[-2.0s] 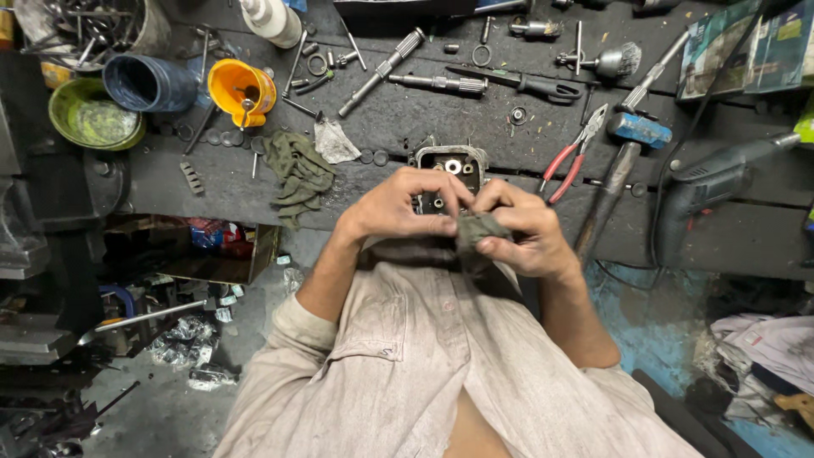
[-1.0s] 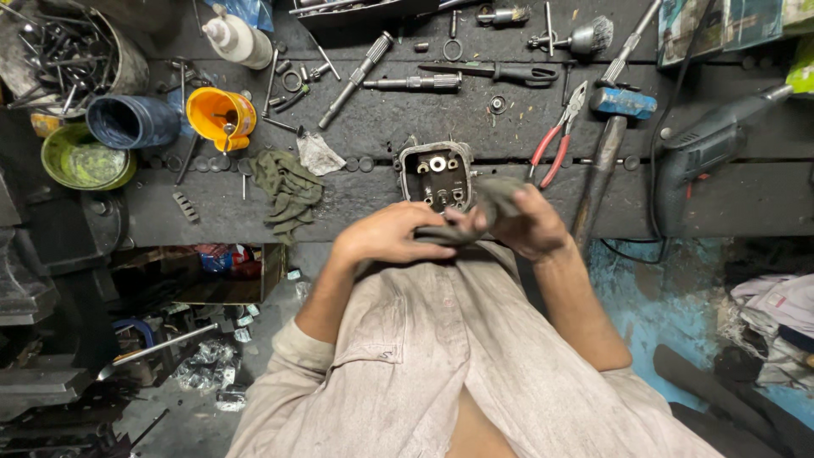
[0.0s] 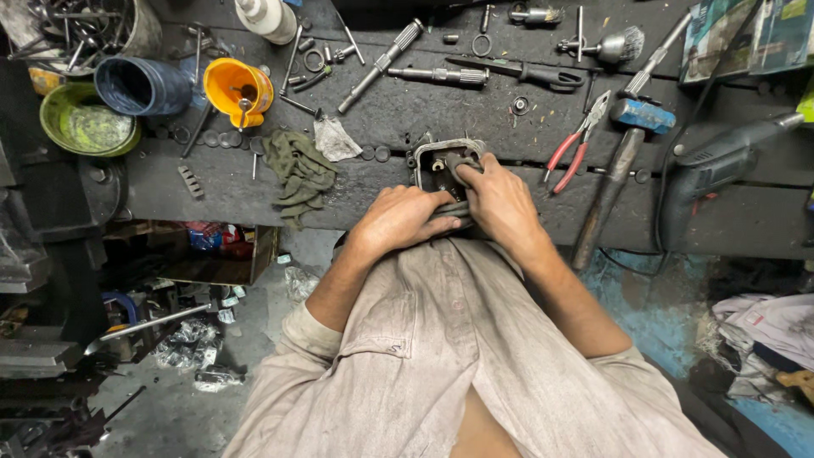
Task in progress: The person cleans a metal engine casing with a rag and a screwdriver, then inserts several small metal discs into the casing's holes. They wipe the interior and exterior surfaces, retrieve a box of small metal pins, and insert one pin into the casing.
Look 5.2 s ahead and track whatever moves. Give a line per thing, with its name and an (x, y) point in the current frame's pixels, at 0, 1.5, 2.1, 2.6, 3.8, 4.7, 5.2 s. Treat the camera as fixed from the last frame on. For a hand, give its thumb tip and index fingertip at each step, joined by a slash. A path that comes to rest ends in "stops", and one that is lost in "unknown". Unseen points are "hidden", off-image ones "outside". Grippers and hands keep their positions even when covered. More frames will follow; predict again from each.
metal engine casing: (448, 176) (451, 181) (450, 178) (451, 177) (454, 185) (452, 170) (423, 164)
dark olive-gray rag: (460, 198) (329, 148) (326, 79) stops
steel engine valve: (244, 107) (244, 107) (236, 108) (228, 109) (438, 157) (551, 146) (524, 160)
left hand: (458, 226)/(446, 210) (319, 113)/(317, 139) (258, 87)/(234, 74) (223, 111)/(213, 104) (406, 144)/(414, 135) (456, 208)/(431, 108) (412, 191)/(421, 110)
right hand: (470, 187)/(461, 169) (444, 228)/(413, 199) (444, 205)/(423, 189) (439, 200)/(420, 185) (483, 160)/(459, 153) (568, 146)/(552, 131) (536, 156)/(522, 143)

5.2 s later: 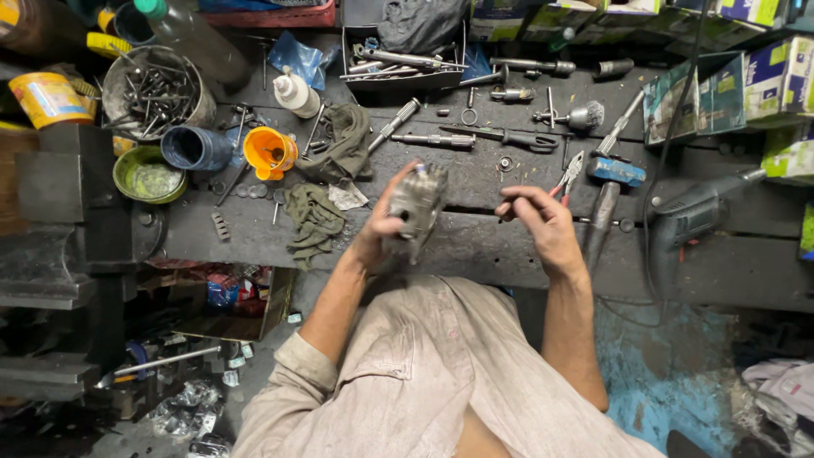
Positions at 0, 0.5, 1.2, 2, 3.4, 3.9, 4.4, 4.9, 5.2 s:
metal engine casing: (417, 210) (439, 217) (436, 216) (436, 216) (431, 233) (416, 266) (414, 270) (409, 271) (407, 272)
steel engine valve: (506, 207) (483, 196) hidden hidden (520, 213) (462, 221) (419, 270) (410, 278) (408, 285)
left hand: (404, 230)/(416, 166) (463, 231)/(456, 174) (253, 139)/(241, 136) (261, 146)/(239, 119) (425, 235)/(408, 191) (377, 269)/(372, 261) (399, 294)/(392, 275) (407, 288)/(397, 272) (403, 289)/(399, 274)
right hand: (517, 204)/(505, 194) (501, 205)/(506, 199) (443, 204)/(438, 167) (465, 207)/(459, 186) (536, 201)/(540, 190) (470, 201)/(472, 188) (413, 266)/(424, 258) (411, 278)/(417, 273) (424, 296)/(414, 285)

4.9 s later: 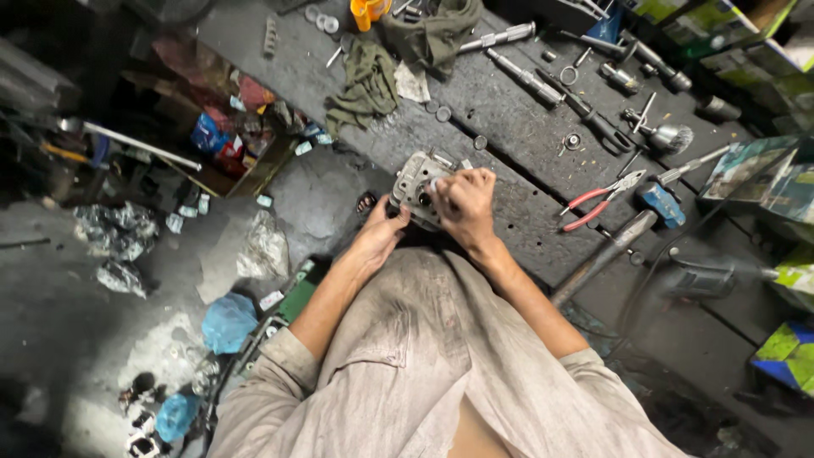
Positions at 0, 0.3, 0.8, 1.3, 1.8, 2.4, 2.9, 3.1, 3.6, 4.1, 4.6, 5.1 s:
steel engine valve: (432, 187) (428, 192) (429, 193) (420, 200) stops
left hand: (417, 201)/(411, 186) (414, 199)/(413, 188) (413, 200)/(412, 187) (414, 205)/(410, 185) (414, 203)/(409, 189) (414, 205)/(388, 179) (373, 95)/(383, 80) (374, 99)/(365, 65) (375, 158)/(357, 146) (410, 199)/(409, 195) stops
right hand: (429, 191)/(439, 189) (432, 213)/(432, 196) (430, 212)/(432, 194) (406, 210)/(419, 201) (421, 219)/(426, 204) (420, 214)/(426, 196) (423, 210)/(427, 191) (423, 210)/(428, 191) (424, 210)/(433, 190) (424, 209)/(430, 188) stops

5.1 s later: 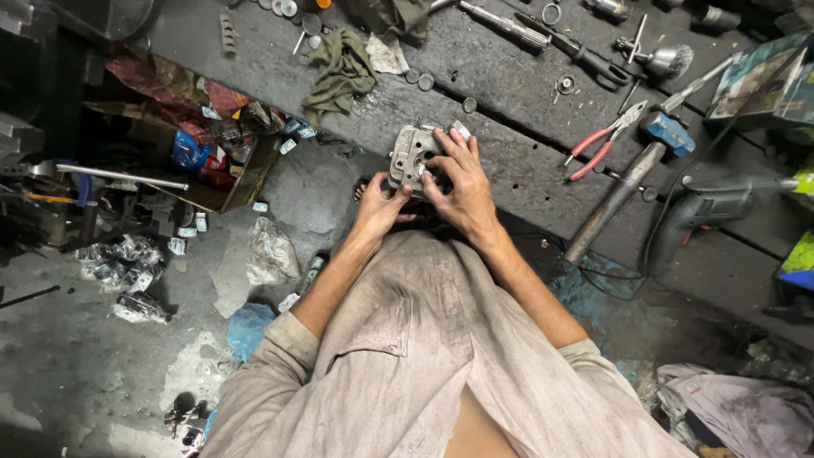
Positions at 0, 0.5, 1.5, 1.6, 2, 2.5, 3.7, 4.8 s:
left hand: (416, 177)/(407, 172) (413, 176)/(405, 169) (414, 174)/(405, 168) (414, 173)/(405, 170) (414, 171)/(403, 173) (415, 171)/(403, 173) (415, 170)/(404, 171) (410, 171)/(388, 157)
right hand: (424, 177)/(429, 162) (422, 179)/(427, 161) (424, 174)/(429, 158) (424, 173)/(430, 157) (424, 172)/(429, 156) (424, 173)/(429, 157) (424, 171)/(427, 154) (776, 8)/(787, 9)

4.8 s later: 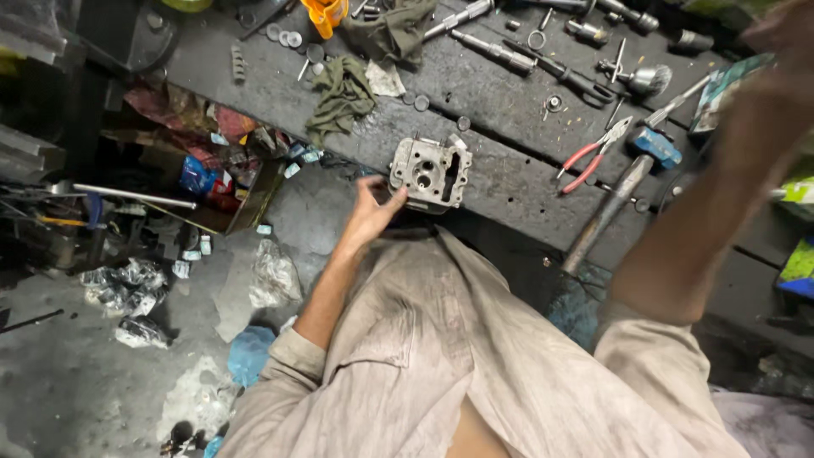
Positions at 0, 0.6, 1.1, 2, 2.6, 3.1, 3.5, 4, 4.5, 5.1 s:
crumpled green rag: (341, 97) (382, 101) (410, 112) (273, 32) (283, 33) stops
steel engine valve: hidden (449, 118) hidden hidden (436, 164) (435, 171) (430, 178) stops
left hand: (410, 187)/(389, 175) (373, 86)/(372, 91) (401, 124)/(365, 122) (329, 89)/(289, 53) (415, 193)/(416, 189) stops
right hand: (736, 27)/(747, 29) (458, 149)/(451, 153) (427, 151)/(412, 150) (474, 179)/(473, 154) (443, 161)/(456, 158) (438, 186)/(440, 176) (430, 196)/(431, 180) (428, 193)/(431, 176) (430, 190)/(434, 172) (431, 189)/(436, 171)

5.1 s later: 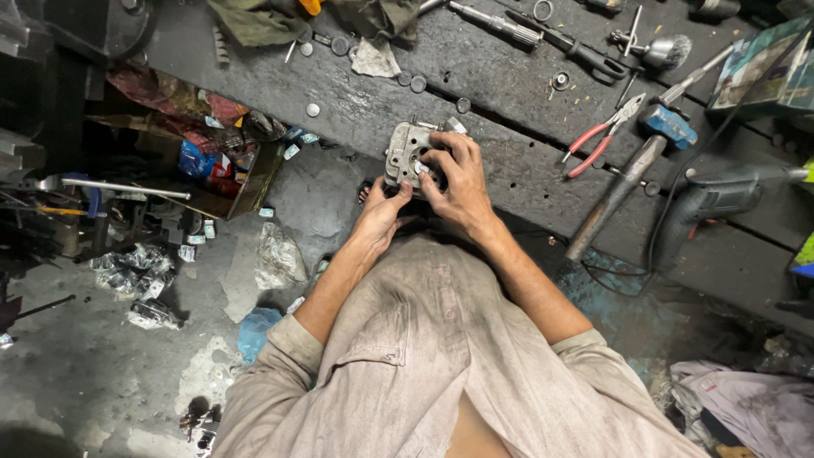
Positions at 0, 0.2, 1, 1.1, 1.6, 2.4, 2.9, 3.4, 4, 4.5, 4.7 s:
steel engine valve: (421, 168) (421, 168) (422, 169) (422, 169) (423, 169) (424, 170) (425, 173) (423, 163) (470, 116) (436, 159) (427, 161)
right hand: (423, 177)/(427, 158) (423, 177)/(427, 159) (428, 179)/(426, 159) (428, 179)/(427, 160) (428, 176)/(430, 160) (428, 178)/(430, 161) (427, 177)/(430, 161) (417, 176)/(427, 152) (484, 99)/(492, 73) (440, 152)/(453, 145) (432, 155)/(447, 151)

